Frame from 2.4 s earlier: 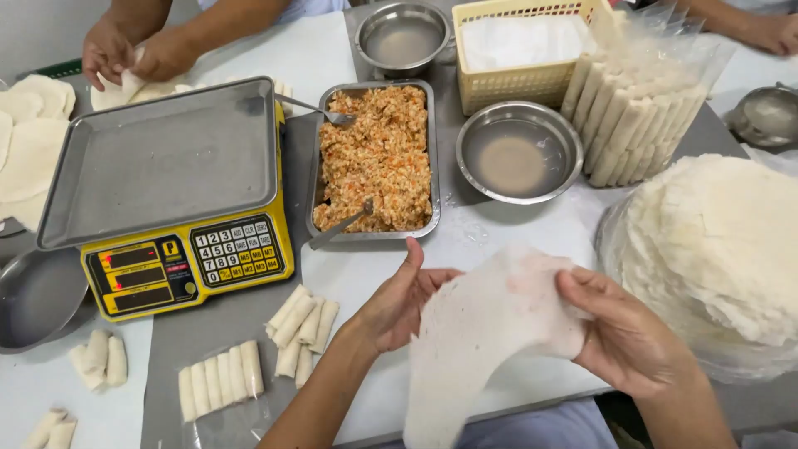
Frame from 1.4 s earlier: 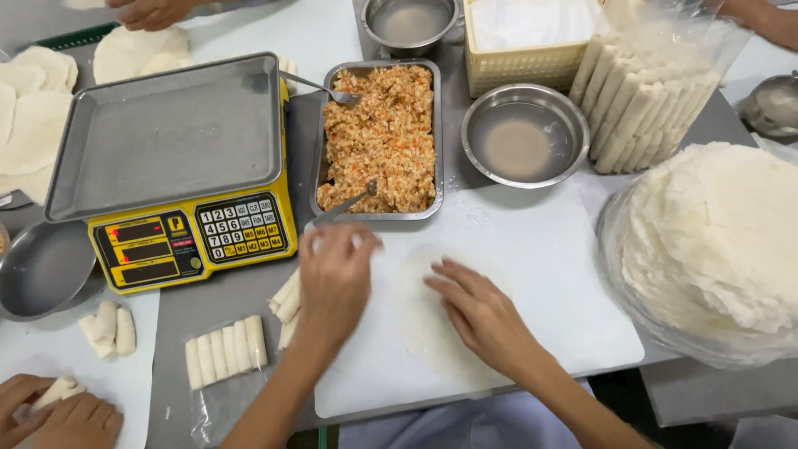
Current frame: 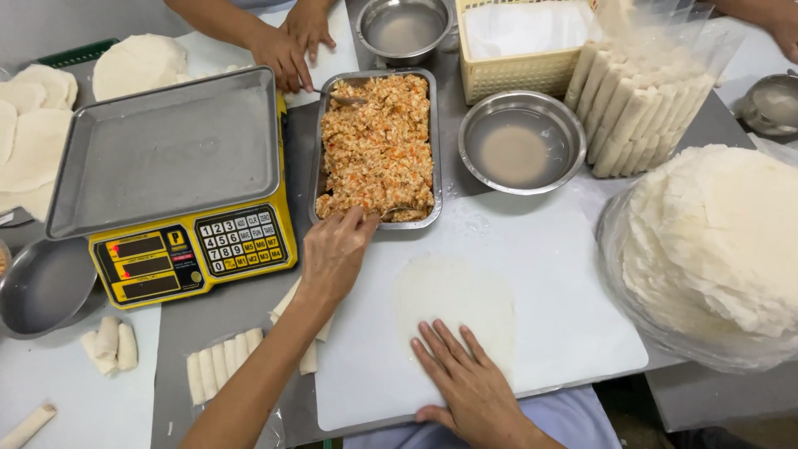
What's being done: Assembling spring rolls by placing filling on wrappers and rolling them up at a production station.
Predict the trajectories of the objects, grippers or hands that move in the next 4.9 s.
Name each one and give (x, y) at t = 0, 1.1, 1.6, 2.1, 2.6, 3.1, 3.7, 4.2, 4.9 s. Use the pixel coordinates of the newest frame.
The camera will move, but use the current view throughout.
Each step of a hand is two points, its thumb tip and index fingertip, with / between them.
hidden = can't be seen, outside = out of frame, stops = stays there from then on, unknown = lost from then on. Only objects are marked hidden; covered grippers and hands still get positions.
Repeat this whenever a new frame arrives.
metal fork: (384, 217) (439, 338) (430, 349) (384, 179) (426, 335) (397, 292) (349, 196) stops
left hand: (358, 225)/(370, 219) (389, 362)/(421, 340) (388, 405)/(413, 361) (355, 208)/(368, 191) (398, 328)/(407, 331) (375, 281)/(386, 285) (394, 296)/(422, 272) (400, 294)/(406, 298) (427, 369)/(451, 359)
right hand: (410, 417)/(412, 341) outside/(441, 403) outside/(439, 401) outside/(442, 403) outside/(442, 402) outside/(445, 403) outside/(444, 400) outside/(445, 403) (480, 397)/(448, 376)

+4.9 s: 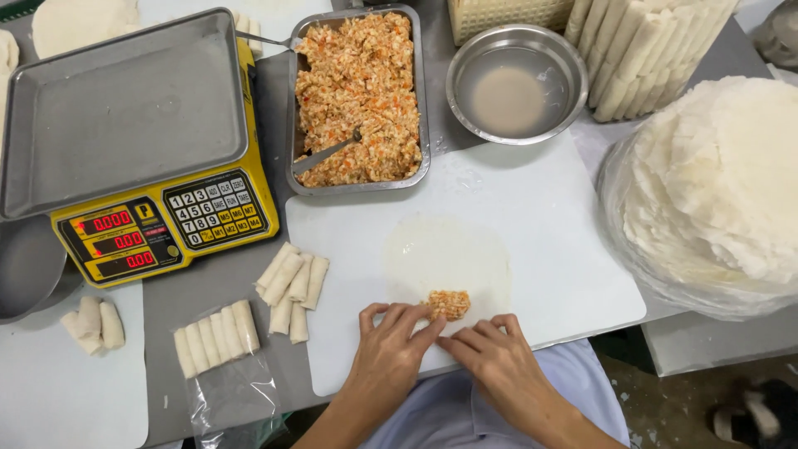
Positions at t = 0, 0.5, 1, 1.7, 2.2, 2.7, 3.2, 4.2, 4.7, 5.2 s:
spring roll wrapper / spring roll: (446, 277) (432, 257) (446, 257) (445, 265) (448, 258) (431, 258) (425, 258) (438, 251) (440, 243) (436, 239)
small portion of orange filling: (448, 304) (436, 280) (440, 285) (444, 293) hidden hidden hidden hidden hidden hidden
left hand: (418, 333)/(442, 322) (393, 266)/(402, 255) (430, 298)/(447, 285) (429, 297)/(429, 292) (450, 284)/(464, 283) (444, 300)/(443, 249) (387, 290)/(388, 293) (437, 276)/(431, 284) (440, 283)/(449, 273) (431, 248)/(430, 244)
right hand: (474, 357)/(441, 338) (458, 251)/(439, 238) (457, 288)/(450, 276) (465, 301)/(468, 283) (499, 291)/(504, 284) (463, 288)/(459, 268) (452, 289)/(447, 272) (450, 276)/(451, 272) (462, 272)/(456, 267) (459, 242)/(454, 235)

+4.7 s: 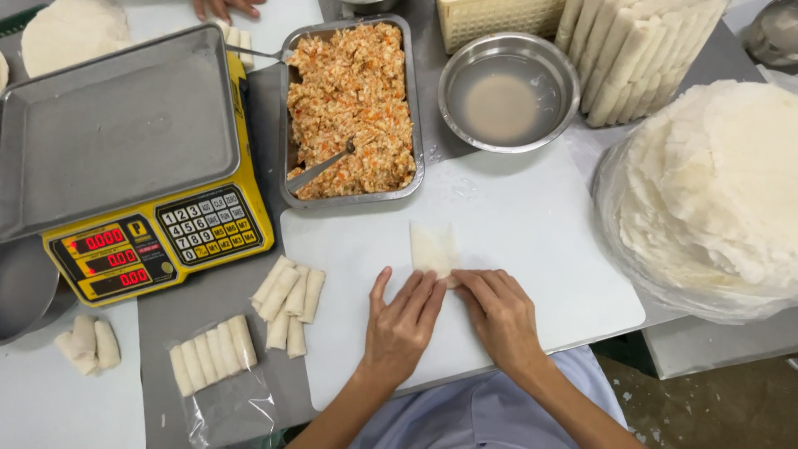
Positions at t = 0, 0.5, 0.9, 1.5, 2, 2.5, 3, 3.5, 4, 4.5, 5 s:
spring roll wrapper / spring roll: (434, 256) (431, 251) (430, 243) (454, 276) (451, 284) (456, 280) (452, 279) (444, 262) (432, 311) (322, 333) (311, 350)
left hand: (435, 296)/(444, 286) (426, 260)/(425, 255) (417, 266)/(422, 252) (448, 299)/(445, 299) (462, 141)/(482, 143) (387, 264)/(464, 207) (417, 257)/(482, 243) (425, 272)/(436, 239) (419, 320)/(430, 297) (292, 338)/(278, 305) (282, 328)/(268, 260)
right hand: (457, 285)/(451, 280) (454, 253)/(448, 246) (455, 261)/(435, 250) (433, 361)/(451, 284) (420, 343)/(444, 277) (444, 357)/(452, 297) (438, 346)/(442, 287) (446, 285)/(448, 237) (475, 322)/(469, 284) (594, 256)/(591, 240) (328, 338)/(305, 337)

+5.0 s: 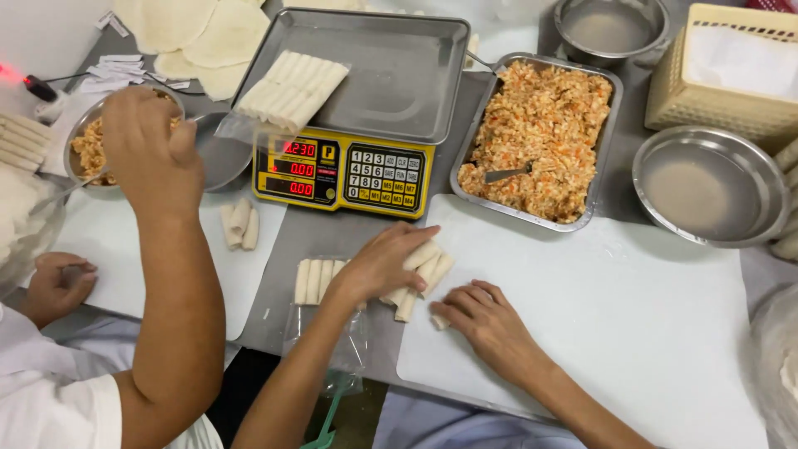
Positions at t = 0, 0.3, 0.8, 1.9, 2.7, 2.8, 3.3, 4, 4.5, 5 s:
spring roll wrapper / spring roll: (441, 319) (448, 278) hidden hidden hidden hidden hidden hidden hidden hidden
clear plastic bag with a row of spring rolls: (319, 297) (319, 297) (319, 297) (328, 302) (347, 37) (363, 71) (370, 66) (363, 63) stops
bunch of white spring rolls: (424, 259) (411, 239) (412, 241) (275, 384) (277, 78) (304, 99) (354, 101) (316, 87) (351, 95) (332, 68)
bunch of white spring rolls: (436, 274) (442, 273) (456, 252) (481, 317) (504, 104) (500, 89) (428, 94) (347, 99) (369, 102) (415, 74)
left hand: (422, 289)/(433, 227) (397, 254)/(429, 229) (404, 260)/(419, 236) (294, 368)/(270, 350) (310, 69)/(287, 48) (329, 111)/(318, 89) (358, 125)/(356, 63) (191, 17)/outside (349, 118)/(365, 73) (341, 91)/(338, 46)
right hand: (457, 317)/(436, 306) (441, 289)/(439, 256) (448, 248)/(439, 245) (476, 286)/(433, 294) (508, 89)/(485, 69) (500, 78)/(490, 55) (357, 120)/(350, 51) (354, 79)/outside (363, 127)/(373, 88) (399, 55)/(405, 65)

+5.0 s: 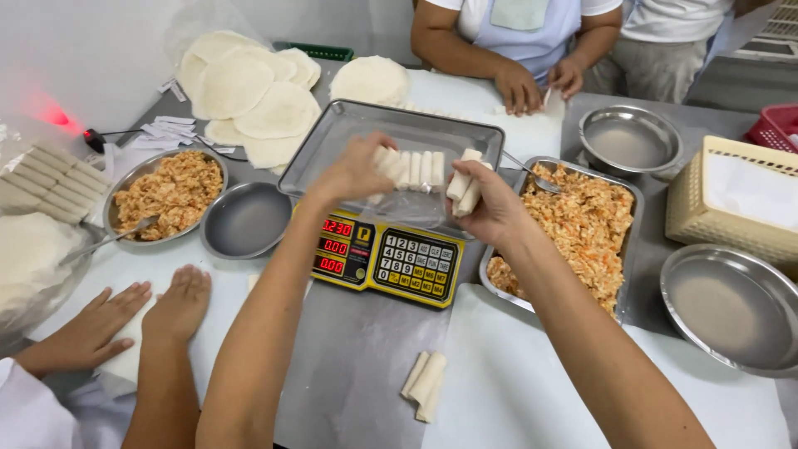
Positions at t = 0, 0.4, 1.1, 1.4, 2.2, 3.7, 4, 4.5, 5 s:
clear plastic bag with a row of spring rolls: (418, 175) (418, 175) (434, 216) outside outside stops
bunch of white spring rolls: (389, 168) (414, 188) (302, 395) (368, 405) (549, 443) (529, 425) stops
bunch of white spring rolls: (466, 182) (434, 189) hidden hidden hidden outside outside outside outside
left hand: (392, 186)/(393, 147) (456, 207)/(416, 145) (320, 404)/(300, 355) (383, 430)/(367, 363) outside/(559, 403) outside outside outside outside/(545, 443)
right hand: (452, 164)/(454, 171) (454, 141)/(391, 167) (463, 189)/(471, 195) (731, 383)/(723, 384) outside outside outside outside outside

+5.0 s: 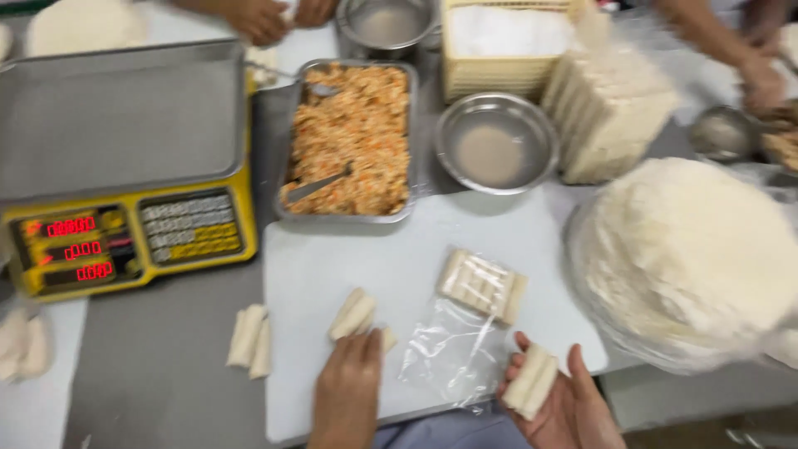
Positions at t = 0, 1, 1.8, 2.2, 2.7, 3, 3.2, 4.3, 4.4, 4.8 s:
bunch of white spring rolls: (531, 382) (514, 357) (364, 347) (327, 375) (416, 434) (418, 406) (409, 403) (397, 381) (394, 367) (411, 362)
left hand: (374, 365)/(376, 331) (488, 353)/(505, 315) (371, 378)/(340, 329) (332, 410)/(300, 360) outside/(385, 362) (418, 433)/(379, 341) (408, 433)/(399, 357) (406, 398)/(370, 345) (405, 383)/(385, 351) (416, 378)/(437, 348)
right hand: (570, 345)/(516, 338) (509, 349)/(495, 302) (486, 300)/(481, 262) (433, 411)/(448, 349) (445, 383)/(447, 379) (449, 381)/(447, 374) (445, 383)/(444, 382) (440, 382)/(439, 376) (439, 381)/(438, 375) (442, 382)/(441, 382)

